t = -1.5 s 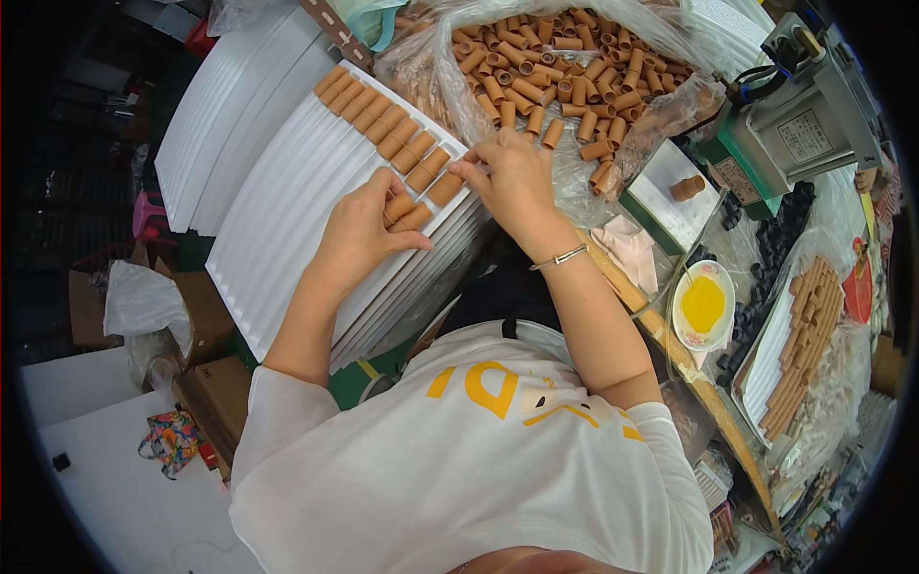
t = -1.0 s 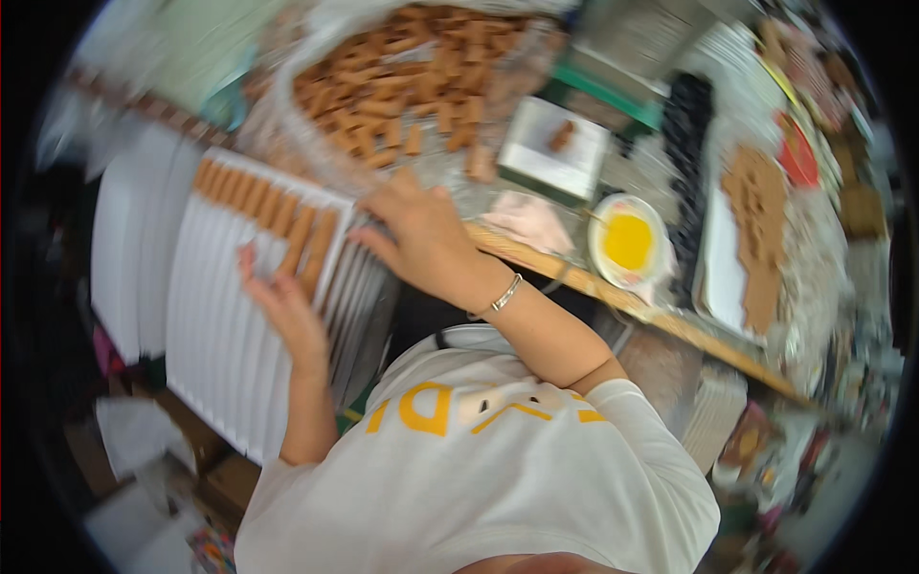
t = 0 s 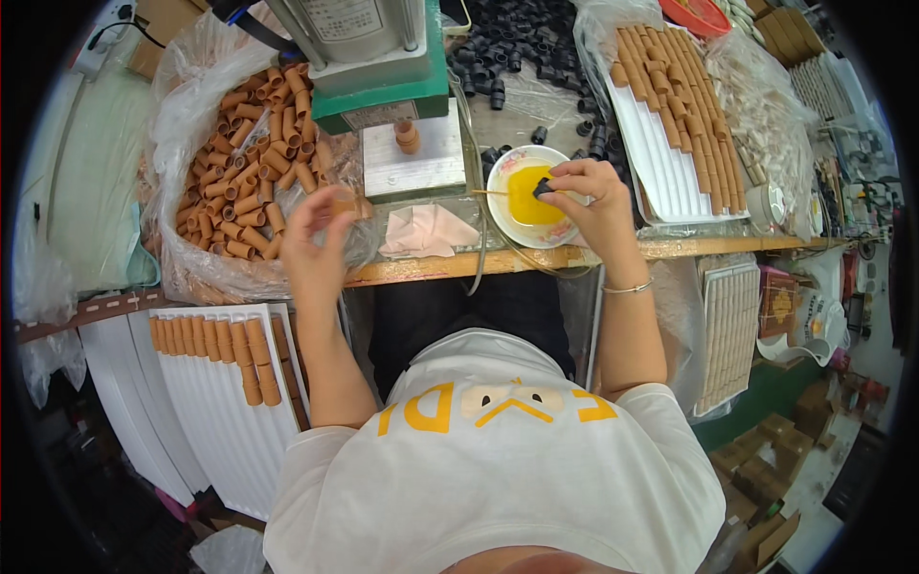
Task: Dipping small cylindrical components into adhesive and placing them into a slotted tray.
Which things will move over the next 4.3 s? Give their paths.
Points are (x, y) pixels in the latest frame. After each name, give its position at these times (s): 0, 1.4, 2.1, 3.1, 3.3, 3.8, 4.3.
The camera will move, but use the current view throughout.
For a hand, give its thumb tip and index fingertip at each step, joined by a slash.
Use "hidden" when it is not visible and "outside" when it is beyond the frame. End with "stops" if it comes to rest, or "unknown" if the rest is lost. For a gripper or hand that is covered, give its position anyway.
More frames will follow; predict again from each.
brown tube: (345, 210) (481, 190) (444, 151) (420, 232) (326, 194) (269, 209) (437, 209)
black plastic sleeve: (543, 188) (509, 188) hidden hidden hidden hidden hidden
brown tube with clear tip: hidden (634, 170) (453, 135) hidden hidden hidden hidden
brown tube: hidden hidden hidden hidden hidden (279, 183) (474, 194)
black plastic sleeve: hidden hidden hidden hidden hidden (539, 136) (527, 194)
left hand: (340, 212)/(325, 190) (483, 200)/(483, 177) (409, 153)/(381, 125) (431, 234)/(421, 206) (333, 189)/(323, 177) (301, 184)/(280, 183) (459, 190)/(462, 181)
right hand: (548, 201)/(554, 184) (631, 189)/(647, 173) (440, 169)/(452, 142) (426, 217)/(453, 211) (502, 140)/(502, 126) (542, 144)/(552, 140) (533, 212)/(545, 200)

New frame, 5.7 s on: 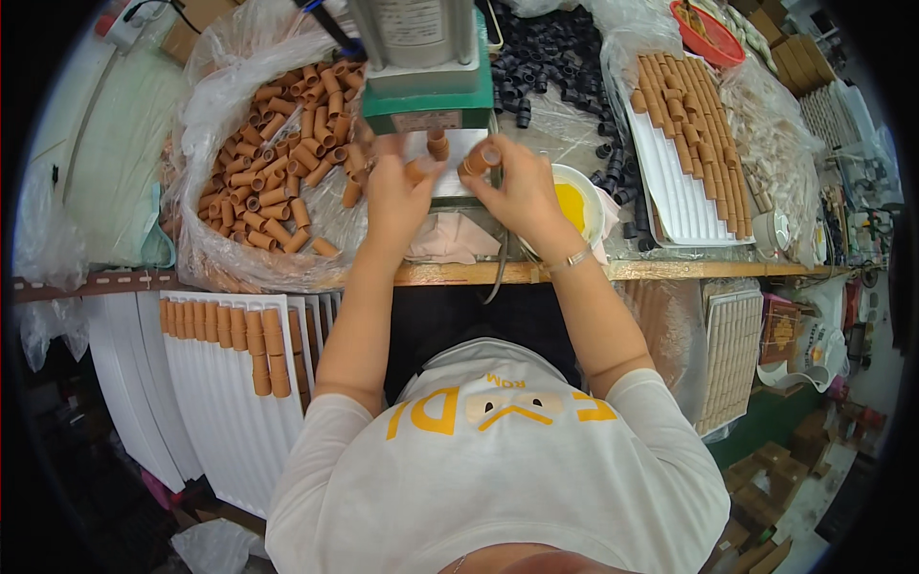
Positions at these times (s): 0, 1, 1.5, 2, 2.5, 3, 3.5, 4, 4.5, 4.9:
brown tube: (416, 172) (396, 208) (335, 212) (458, 241) (491, 236) (451, 223) (449, 233) (404, 154) (395, 236) (410, 299)
brown tube: (472, 166) (396, 187) (323, 197) (472, 222) (532, 217) (478, 200) (460, 216) (393, 142) (403, 219) (387, 299)
brown tube: hidden hidden (356, 194) (496, 218) (532, 212) (482, 200) (474, 205) (446, 145) (432, 214) (414, 258)
black plastic sleeve: hidden hidden hidden (539, 203) (538, 207) (495, 196) hidden hidden hidden hidden
brown tube with clear tip: hidden hidden hidden hidden hidden (673, 158) (484, 208) (455, 134) hidden hidden
left hand: (436, 159)/(423, 136) (412, 196)/(396, 164) (362, 201)/(341, 187) (492, 233)/(478, 209) (516, 227)/(516, 204) (468, 212)/(466, 192) (448, 218)/(454, 197) (420, 148)/(397, 118) (434, 227)/(410, 203) (416, 286)/(391, 259)
right hand: (468, 183)/(474, 161) (491, 167)/(499, 147) (547, 126)/(561, 112) (544, 212)/(548, 206) (591, 195)/(603, 182) (667, 169)/(679, 173) (485, 215)/(482, 199) (443, 159)/(452, 137) (447, 218)/(443, 187) (427, 258)/(428, 237)

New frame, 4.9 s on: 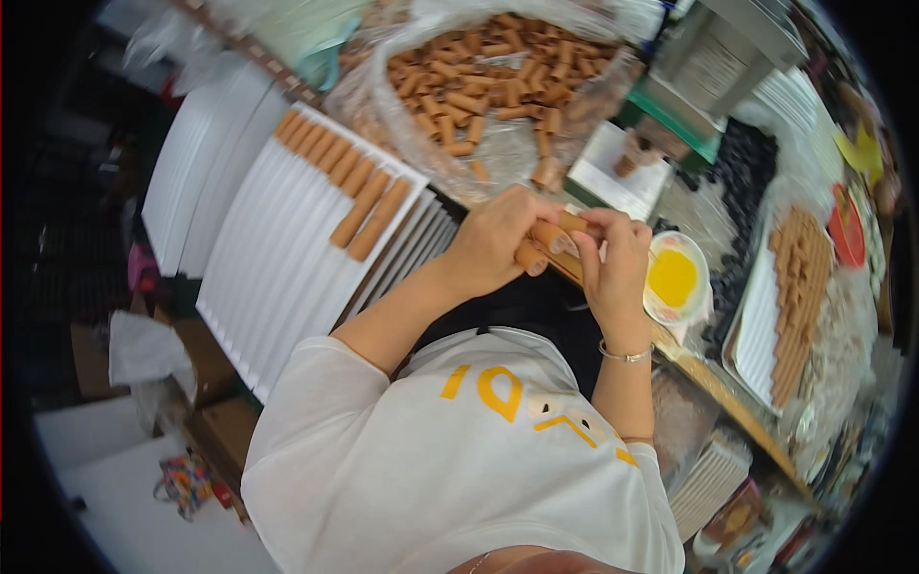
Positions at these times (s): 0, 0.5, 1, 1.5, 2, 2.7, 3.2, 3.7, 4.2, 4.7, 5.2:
brown tube: (528, 258) (449, 282) (312, 233) (317, 212) (332, 218) stops
brown tube: (547, 235) (475, 274) (320, 221) (297, 204) hidden hidden (320, 207) stops
brown tube: (574, 224) (498, 309) hidden hidden hidden hidden (310, 196) stops
brown tube: hidden hidden hidden hidden hidden (614, 229) (666, 258) (628, 237) (626, 220) (622, 170) (598, 243)
black plastic sleeve: hidden hidden hidden hidden (731, 224) (663, 253) (686, 270) (642, 246) (645, 238) hidden hidden
brown tube with clear tip: hidden hidden hidden hidden hidden hidden hidden (775, 387) (659, 252) (634, 167) hidden
left hand: (541, 250)/(546, 214) (490, 316)/(487, 275) (347, 232)/(324, 213) (315, 194)/(307, 191) (426, 133)/(426, 128) (605, 241)/(625, 225) (659, 275)/(680, 260) (623, 247)/(633, 234) (625, 227)/(636, 213) (598, 157)/(600, 125) (588, 248)/(604, 208)
right hand: (569, 235)/(583, 218) (500, 313)/(505, 293) (632, 233)/(629, 224) (715, 184)/(724, 169) (726, 232)/(736, 221) (665, 265)/(669, 260) (681, 285)/(692, 279) (766, 380)/(773, 389) (651, 268)/(669, 246) (614, 180)/(625, 166) (601, 248)/(611, 224)

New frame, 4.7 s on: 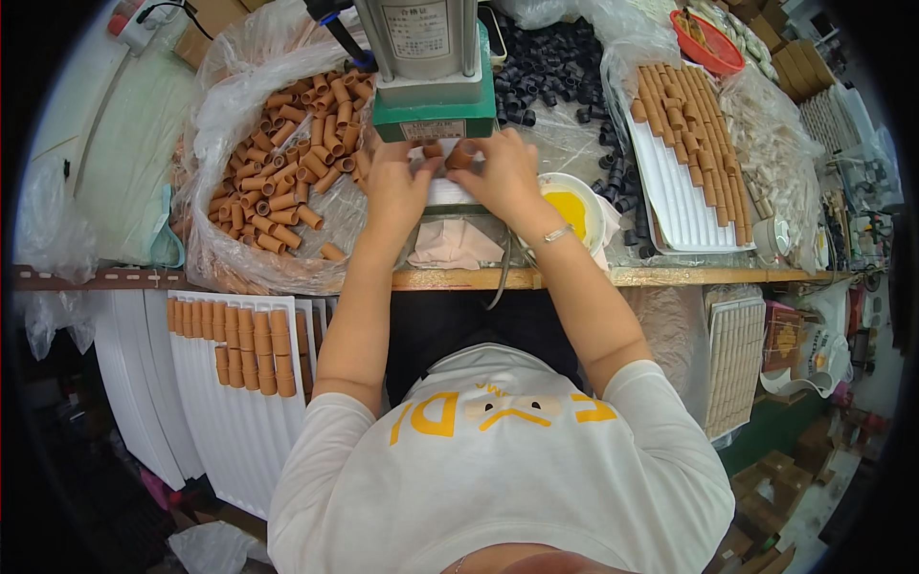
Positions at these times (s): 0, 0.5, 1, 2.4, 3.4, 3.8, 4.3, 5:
brown tube: (458, 158) (468, 247) (474, 307) (335, 223) (515, 238) (494, 224) (459, 207) (428, 177)
brown tube: hidden hidden hidden (360, 192) (528, 210) (511, 196) (489, 186) (478, 169)
black plastic sleeve: hidden hidden hidden (591, 210) (562, 217) (533, 202) (518, 191) hidden
brown tube with clear tip: hidden hidden hidden hidden hidden hidden (645, 173) (489, 155)
left hand: (430, 162)/(414, 132) (463, 256)/(457, 210) (470, 305)/(460, 266) (365, 214)/(356, 195) (527, 214)/(546, 209) (505, 204)/(521, 194) (488, 192)/(480, 170) (442, 170)/(432, 140)
right hand: (457, 173)/(459, 153) (472, 252)/(468, 223) (481, 299)/(486, 280) (588, 209)/(594, 203) (568, 234)/(576, 225) (681, 156)/(696, 161) (644, 186)/(659, 184) (480, 184)/(489, 163)

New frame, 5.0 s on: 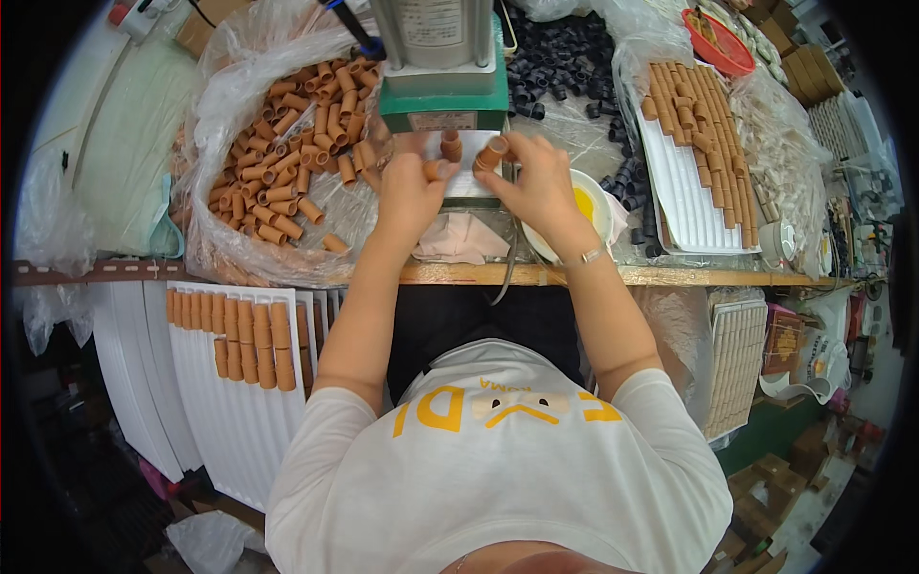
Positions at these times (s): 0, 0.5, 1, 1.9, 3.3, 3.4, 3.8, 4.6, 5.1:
brown tube: (432, 169) (408, 226) (403, 209) (360, 218) (455, 210) (450, 214) (460, 219) (415, 153) (415, 226)
brown tube: (484, 162) (449, 219) (408, 190) (357, 196) (466, 189) (460, 193) (471, 199) (412, 140) (422, 203)
brown tube: hidden hidden hidden (393, 189) (490, 192) (485, 194) (484, 198) (460, 147) (448, 211)
black plastic sleeve: hidden hidden hidden (578, 118) (503, 189) (498, 190) (495, 197) hidden hidden
brown tube with clear tip: hidden hidden hidden hidden (683, 133) (678, 134) (518, 197) (465, 136) (461, 196)
left hand: (447, 162)/(438, 132) (440, 234)/(452, 195) (410, 205)/(401, 164) (407, 205)/(375, 181) (489, 209)/(476, 183) (483, 210)/(471, 185) (462, 205)/(467, 187) (437, 148)/(417, 128) (449, 226)/(431, 198)
right hand: (485, 178)/(496, 156) (480, 208)/(496, 158) (498, 216)/(504, 193) (578, 120)/(586, 117) (666, 139)/(685, 140) (672, 141)/(688, 143) (526, 216)/(524, 178) (452, 164)/(466, 137) (469, 215)/(460, 180)

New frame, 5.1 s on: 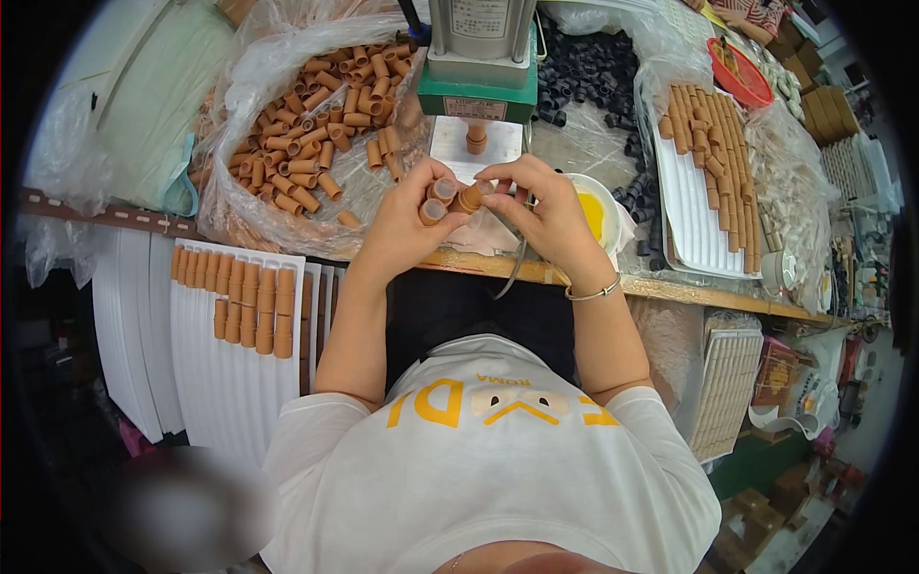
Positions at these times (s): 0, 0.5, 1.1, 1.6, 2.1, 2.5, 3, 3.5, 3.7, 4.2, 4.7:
brown tube: (432, 212) (430, 266) (460, 294) (214, 315) (213, 315) (213, 315) hidden hidden hidden hidden hidden
brown tube: (442, 191) (442, 243) (464, 269) (197, 311) (202, 311) (202, 311) hidden hidden hidden hidden hidden
brown tube: (468, 199) (482, 256) (260, 297) (182, 315) (191, 307) (191, 307) hidden hidden hidden hidden hidden
brown tube with clear tip: (481, 188) (497, 248) hidden hidden hidden hidden hidden hidden hidden hidden hidden
left hand: (466, 217)/(451, 187) (474, 276)/(456, 240) (476, 281)/(454, 253) (211, 322)/(196, 317) (164, 324)/(168, 308) (166, 330)/(164, 320) (304, 112)/(305, 95) (364, 64)/(352, 61) (341, 88)/(340, 70) (331, 131)/(340, 112) (345, 168)/(354, 143)
right hand: (487, 207)/(481, 173) (483, 265)/(490, 242) (487, 266)/(502, 247) (639, 229)/(640, 217) (640, 220)/(638, 212) (633, 230)/(633, 217) (647, 227)/(648, 220) (630, 125)/(627, 110) (617, 123)/(612, 113) (613, 73)/(628, 51) (603, 56)/(629, 52)

